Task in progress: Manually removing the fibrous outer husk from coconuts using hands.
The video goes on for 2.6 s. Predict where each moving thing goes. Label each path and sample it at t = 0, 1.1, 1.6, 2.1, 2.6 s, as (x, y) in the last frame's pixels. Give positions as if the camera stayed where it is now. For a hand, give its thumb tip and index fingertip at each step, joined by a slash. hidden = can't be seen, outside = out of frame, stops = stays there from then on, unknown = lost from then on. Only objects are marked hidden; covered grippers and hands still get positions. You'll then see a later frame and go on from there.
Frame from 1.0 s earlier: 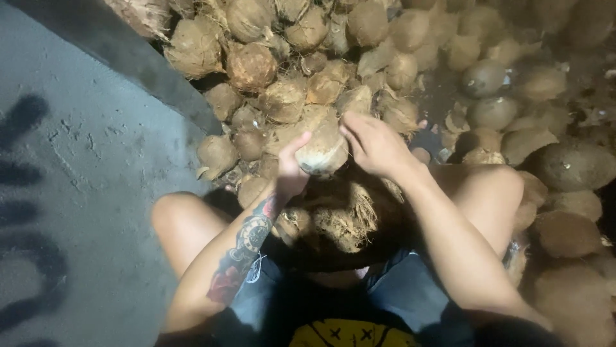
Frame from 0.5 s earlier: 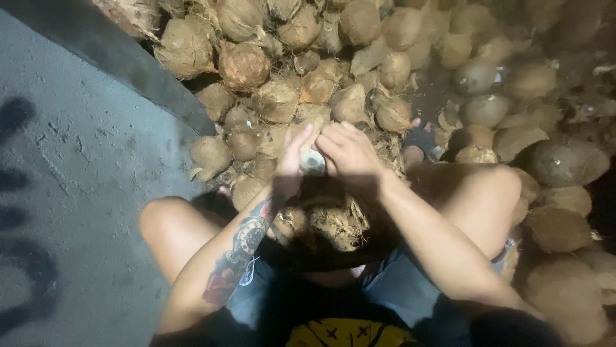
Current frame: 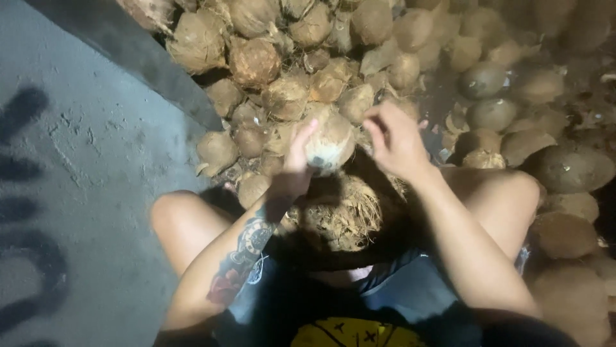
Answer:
pale dehusked coconut: (327, 142) (323, 137) (321, 137) (324, 140) (323, 154)
left hand: (331, 107)/(306, 114) (323, 112)/(321, 104) (327, 113)/(310, 111) (334, 120)/(317, 113) (338, 145)/(321, 124)
right hand: (362, 123)/(361, 118) (333, 118)/(330, 110) (338, 153)/(337, 148) (426, 86)/(427, 101) (342, 149)/(349, 139)

